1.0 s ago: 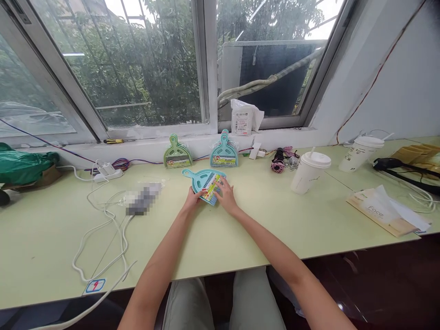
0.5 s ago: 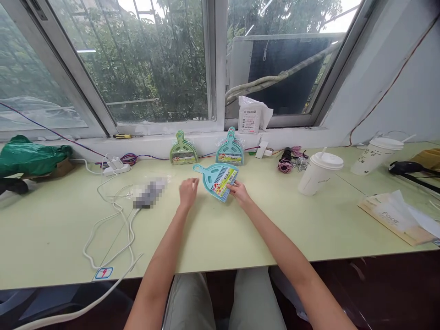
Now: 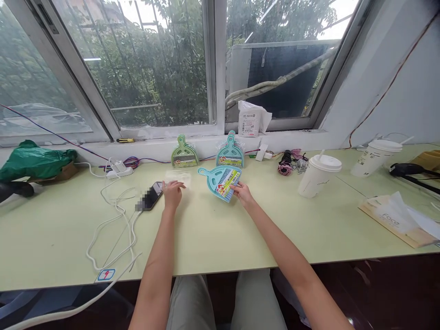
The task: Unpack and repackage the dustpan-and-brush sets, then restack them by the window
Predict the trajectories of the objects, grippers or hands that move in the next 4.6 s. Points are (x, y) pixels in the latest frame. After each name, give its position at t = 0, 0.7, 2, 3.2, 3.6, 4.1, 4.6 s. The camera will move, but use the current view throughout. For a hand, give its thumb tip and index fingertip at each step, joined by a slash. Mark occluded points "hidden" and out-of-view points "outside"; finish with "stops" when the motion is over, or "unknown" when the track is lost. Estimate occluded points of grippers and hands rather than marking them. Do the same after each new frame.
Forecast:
blue dustpan-and-brush set: (223, 181) (220, 189) (223, 177) (210, 179) (212, 183) (217, 184) (224, 178)
clear plastic bag: (177, 181) (188, 183) (221, 176) (211, 182) (212, 184) (217, 184) (224, 178)
left hand: (177, 189)/(185, 189) (189, 188)/(190, 190) (223, 191)/(224, 185) (205, 188)/(201, 182) (205, 191)/(206, 186) (214, 195)/(212, 186) (220, 195)/(202, 176)
right hand: (230, 186)/(231, 182) (229, 190)/(230, 186) (227, 185)/(230, 183) (229, 189)/(227, 183) (230, 185)/(229, 186) (235, 185)/(231, 180) (237, 182)/(238, 176)

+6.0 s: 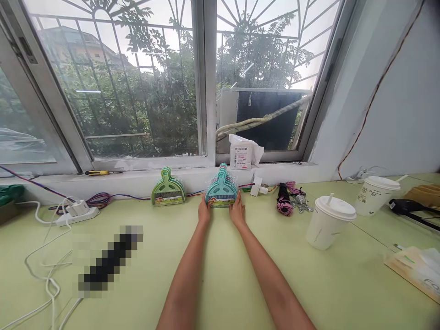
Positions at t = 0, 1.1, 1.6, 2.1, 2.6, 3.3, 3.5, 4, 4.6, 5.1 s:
green dustpan: (168, 191) (168, 191) (168, 191) (173, 201) (196, 240) (209, 238) (209, 240) (202, 256) (225, 233) (204, 247)
green brush with gray bristles: (168, 188) (168, 188) (168, 188) (173, 198) (194, 237) (206, 234) (206, 235) (199, 253) (223, 230) (202, 243)
colorful label card: (169, 200) (169, 200) (169, 200) (174, 211) (204, 249) (215, 250) (215, 250) (213, 260) (232, 237) (214, 253)
clear plastic bag: (168, 191) (168, 191) (168, 191) (173, 202) (196, 240) (209, 238) (208, 240) (197, 254) (98, 257) (98, 265)
left hand: (211, 202)/(205, 192) (204, 208)/(196, 202) (156, 208)/(146, 201) (166, 205)/(165, 204) (197, 252)/(191, 243) (204, 262)/(205, 246) (187, 244)/(196, 241) (167, 237)/(165, 224) (104, 252)/(42, 280) (192, 242)/(190, 233)
right hand: (232, 205)/(239, 192) (236, 200)/(245, 190) (190, 267)/(186, 251) (190, 259)/(187, 247) (212, 258)/(205, 254) (222, 245)/(226, 240) (220, 247)/(224, 241) (216, 257)/(219, 245) (236, 238)/(238, 234) (222, 247)/(224, 247)

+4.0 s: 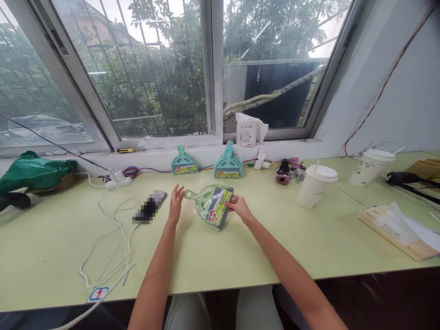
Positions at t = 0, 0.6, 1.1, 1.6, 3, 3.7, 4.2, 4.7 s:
green dustpan: (212, 204) (229, 193) (213, 201) (212, 202) (205, 211) (231, 214) (227, 212) (224, 202)
green brush with gray bristles: (210, 203) (227, 191) (212, 198) (213, 203) (255, 214) (233, 212) (229, 211) (225, 204)
colorful label card: (219, 207) (235, 196) (220, 205) (275, 189) stops
clear plastic bag: (208, 204) (143, 203) (144, 208) stops
left hand: (187, 192)/(184, 186) (146, 200)/(115, 211) (204, 197)/(202, 193) (202, 197)/(205, 193) (192, 203)/(191, 207) (211, 208)/(217, 201) (214, 212)/(219, 212) (224, 206)/(222, 198)
right hand: (222, 205)/(224, 199) (237, 196)/(239, 194) (227, 201)/(228, 202) (244, 192)/(240, 194) (245, 203)/(249, 203) (226, 207)/(226, 206) (219, 209)/(219, 209) (232, 191)/(231, 192)

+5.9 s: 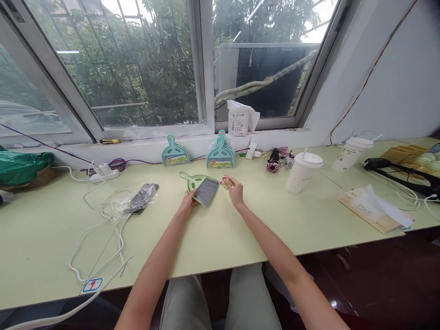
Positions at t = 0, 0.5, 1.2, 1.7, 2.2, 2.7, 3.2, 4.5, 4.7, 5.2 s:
green dustpan: (201, 188) (207, 187) (216, 183) (220, 181) (212, 192) (208, 194) (210, 184) (199, 182) (203, 185) (213, 188)
green brush with gray bristles: (203, 189) (206, 185) (215, 181) (218, 179) (210, 192) (205, 192) (208, 182) (198, 180) (202, 182) (212, 185)
colorful label card: (226, 182) (212, 191) (221, 184) (225, 183) (217, 191) (212, 194) (214, 185) (203, 188) (206, 191) (214, 195)
clear plastic bag: (133, 201) (133, 201) (133, 201) (185, 188) (177, 188) (182, 181) (195, 176) (199, 182) (203, 185) (211, 188)
left hand: (197, 187)/(197, 186) (208, 195)/(204, 187) (172, 189)/(167, 180) (180, 197)/(186, 195) (183, 195)/(184, 196) (191, 190)/(194, 191) (192, 182)/(180, 179) (195, 189)/(194, 185) (198, 192)/(197, 187) (203, 191)/(204, 186)
right hand: (223, 181)/(222, 177) (214, 192)/(215, 180) (222, 186)/(226, 182) (227, 184)/(231, 180) (221, 191)/(223, 185) (215, 193)/(216, 190) (216, 188)/(218, 186) (221, 191)/(219, 182) (222, 186)/(220, 187) (223, 190)/(227, 180)

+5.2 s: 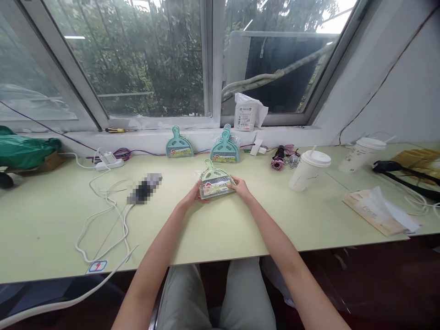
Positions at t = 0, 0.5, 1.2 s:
green dustpan: (215, 182) (223, 158) (223, 150)
green brush with gray bristles: (214, 179) (223, 156) (224, 148)
colorful label card: (217, 189) (222, 166) (223, 159)
clear plastic bag: (214, 182) (223, 156) (222, 148)
left hand: (206, 184)/(206, 179) (213, 168)/(211, 158) (217, 159)/(207, 151)
right hand: (226, 184)/(230, 175) (233, 165)/(236, 158) (231, 158)/(240, 151)

